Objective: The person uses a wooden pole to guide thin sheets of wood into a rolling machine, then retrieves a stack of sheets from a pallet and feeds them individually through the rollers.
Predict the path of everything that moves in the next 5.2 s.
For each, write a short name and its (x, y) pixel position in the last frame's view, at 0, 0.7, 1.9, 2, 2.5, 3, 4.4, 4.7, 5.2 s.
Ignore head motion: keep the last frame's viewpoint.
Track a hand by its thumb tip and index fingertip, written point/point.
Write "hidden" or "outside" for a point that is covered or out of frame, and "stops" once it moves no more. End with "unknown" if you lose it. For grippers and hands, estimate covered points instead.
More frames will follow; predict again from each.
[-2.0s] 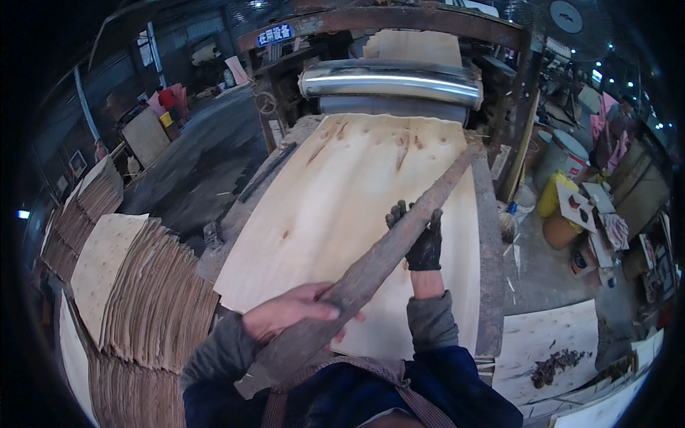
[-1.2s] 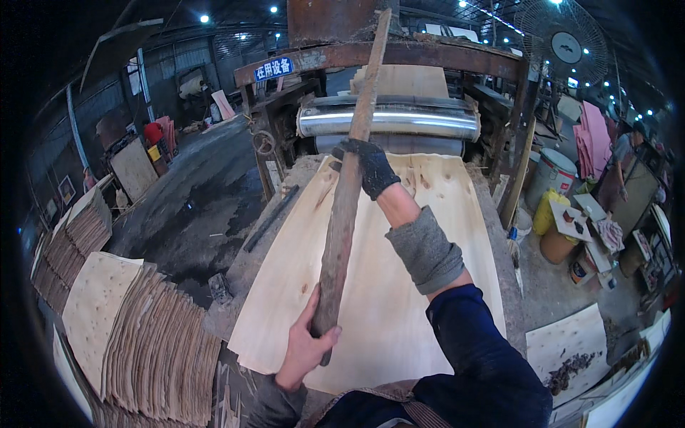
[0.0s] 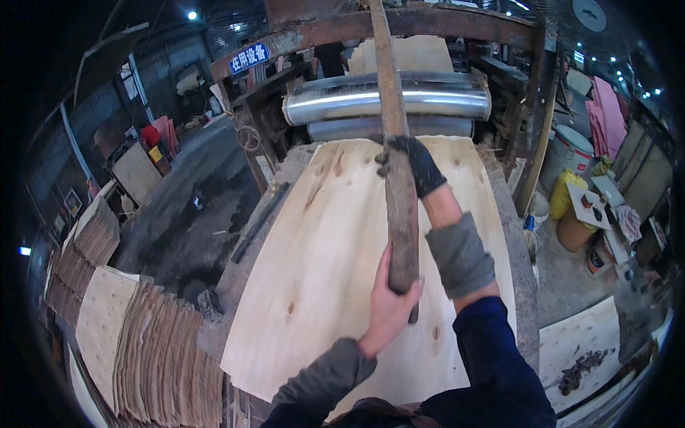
long wooden pole: (398, 160) (413, 185) (410, 124) (419, 108) (421, 89) (427, 92) (436, 88) (439, 87) (431, 85)
left hand: (416, 282)/(388, 246) (456, 351)/(416, 296) (404, 251)/(384, 211) (353, 303)/(341, 275) (307, 358)/(295, 344) stops
right hand: (391, 138)/(377, 136) (412, 162)/(397, 147) (412, 150)/(403, 149) (428, 140)/(420, 144) (430, 108)/(421, 112) (429, 95)/(421, 104) (432, 82)/(429, 89) stops

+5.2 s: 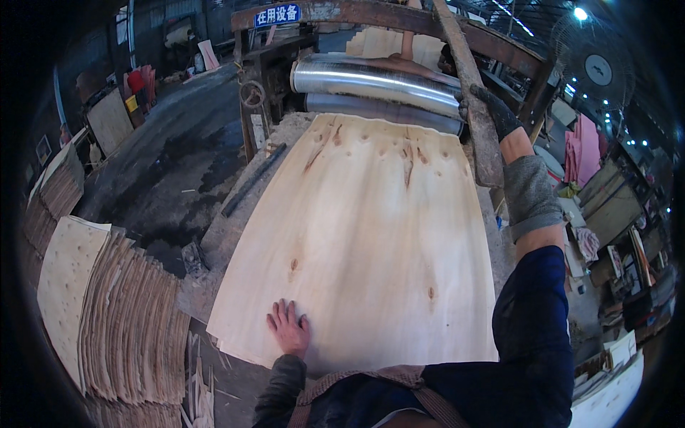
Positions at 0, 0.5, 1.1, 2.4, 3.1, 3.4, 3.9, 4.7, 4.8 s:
long wooden pole: (473, 90) (474, 89) (473, 85) (471, 84) (469, 87) (470, 98) (466, 120) (423, 120) (399, 115)
right hand: (475, 87)/(466, 92) (477, 88)/(470, 90) (475, 88)/(467, 92) (472, 83)/(463, 88) (471, 86)/(461, 88) (479, 109)/(466, 107) (471, 133)/(453, 132) (399, 92)/(412, 85) (390, 99)/(408, 88)

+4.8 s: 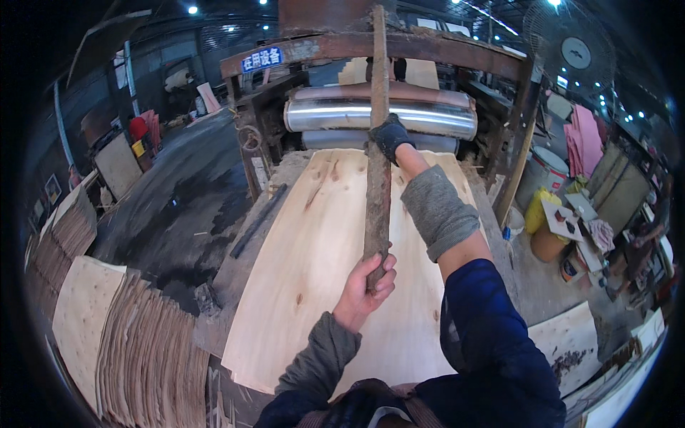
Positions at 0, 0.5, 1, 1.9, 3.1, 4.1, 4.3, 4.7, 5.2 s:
long wooden pole: (379, 148) (387, 155) (406, 238) (430, 292) (507, 270) (494, 250) stops
left hand: (380, 255)/(394, 247) (388, 272)/(402, 266) (325, 413)/(324, 409) (429, 389)/(431, 384) (552, 374)/(558, 365) (562, 365)/(567, 352) (554, 373)/(559, 358) (447, 423)/(450, 405) (267, 410)/(278, 394)
right hand: (373, 132)/(390, 118) (380, 139)/(394, 128) (375, 313)/(371, 300) (447, 275)/(441, 268) (538, 338)/(535, 332) (493, 339)/(499, 324) (487, 354)/(491, 341) (430, 419)/(431, 408) (338, 377)/(337, 371)

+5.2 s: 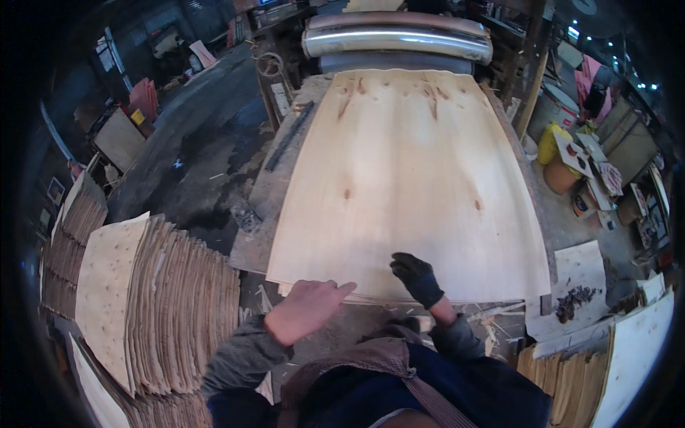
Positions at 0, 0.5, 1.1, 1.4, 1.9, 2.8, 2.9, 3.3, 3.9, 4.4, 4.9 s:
bundle of wood veneer sheets: (94, 385) (94, 385) (94, 385) (94, 385) (94, 385) hidden hidden outside hidden outside outside
left hand: (338, 308)/(349, 286) (289, 295)/(286, 281) (209, 366)/(196, 353) (197, 402)/(182, 397) outside outside/(120, 425) outside/(116, 424) (133, 425)/(123, 421) outside outside unknown
right hand: (397, 270)/(396, 264) (385, 268)/(382, 262) (304, 271)/(303, 261) (235, 302)/(233, 297) (171, 376)/(170, 377) (139, 423)/(142, 423) (121, 413)/(123, 413) (121, 407)/(121, 404) (132, 423)/(132, 417) outside/(164, 427) (191, 412)/(187, 404)

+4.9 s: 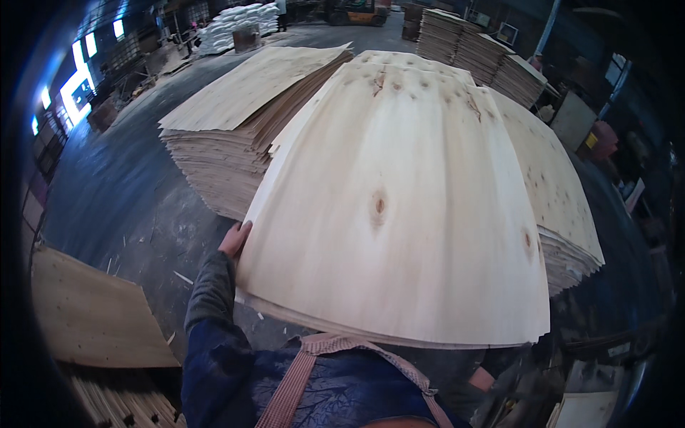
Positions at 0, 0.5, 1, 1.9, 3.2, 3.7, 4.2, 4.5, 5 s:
bundle of wood veneer sheets: (407, 193) (392, 193) (382, 199) (358, 177) (438, 162) (592, 292) (602, 386) (589, 420) outside
left hand: (252, 224)/(249, 225) (243, 226)/(247, 225) (251, 231)/(256, 223) (281, 243)/(284, 250) (308, 223)/(313, 230) (491, 302)/(483, 308) (553, 352)/(542, 358) (574, 379)/(564, 384) (584, 391)/(575, 395)
right hand: (522, 333)/(517, 318) (484, 334)/(482, 322) (456, 244)/(481, 205) (477, 227)/(480, 222) (481, 256)/(481, 249) (568, 391)/(569, 384) outside outside outside

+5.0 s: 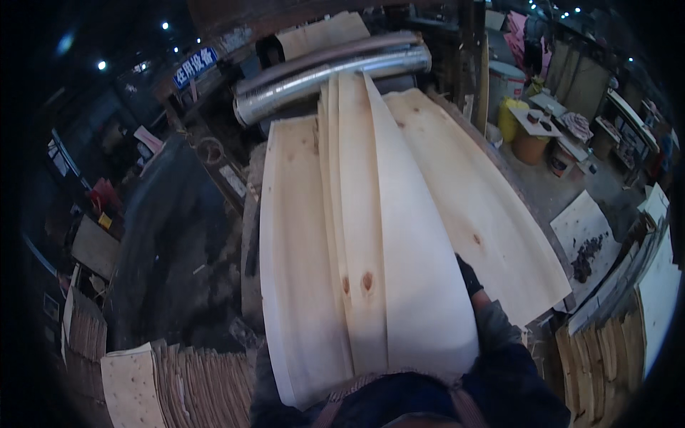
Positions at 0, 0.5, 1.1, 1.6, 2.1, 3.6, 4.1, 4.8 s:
bundle of wood veneer sheets: (359, 235) (395, 251) (401, 269) (404, 278) (407, 274) hidden hidden hidden
veneer sheet with large knots: hidden hidden hidden hidden (380, 321) (321, 136) hidden hidden
plain pale veneer sheet: hidden hidden hidden hidden hidden (355, 319) (374, 214) (337, 135)
veneer sheet with small dark spots: hidden hidden hidden hidden hidden hidden (406, 339) (392, 275)
left hand: (284, 302)/(296, 304) (281, 335)/(284, 327) (319, 365)/(306, 348) (315, 369)/(316, 356) (275, 367)/(278, 356) (268, 372)/(256, 346) (311, 373)/(287, 357) (278, 376)/(270, 356)
right hand: (445, 261)/(443, 255) (517, 321)/(519, 314) (403, 394)/(397, 391) (512, 351)/(508, 342) (460, 370)/(452, 385) (446, 376)/(439, 384) (411, 281)/(409, 286) (412, 377)/(401, 375)

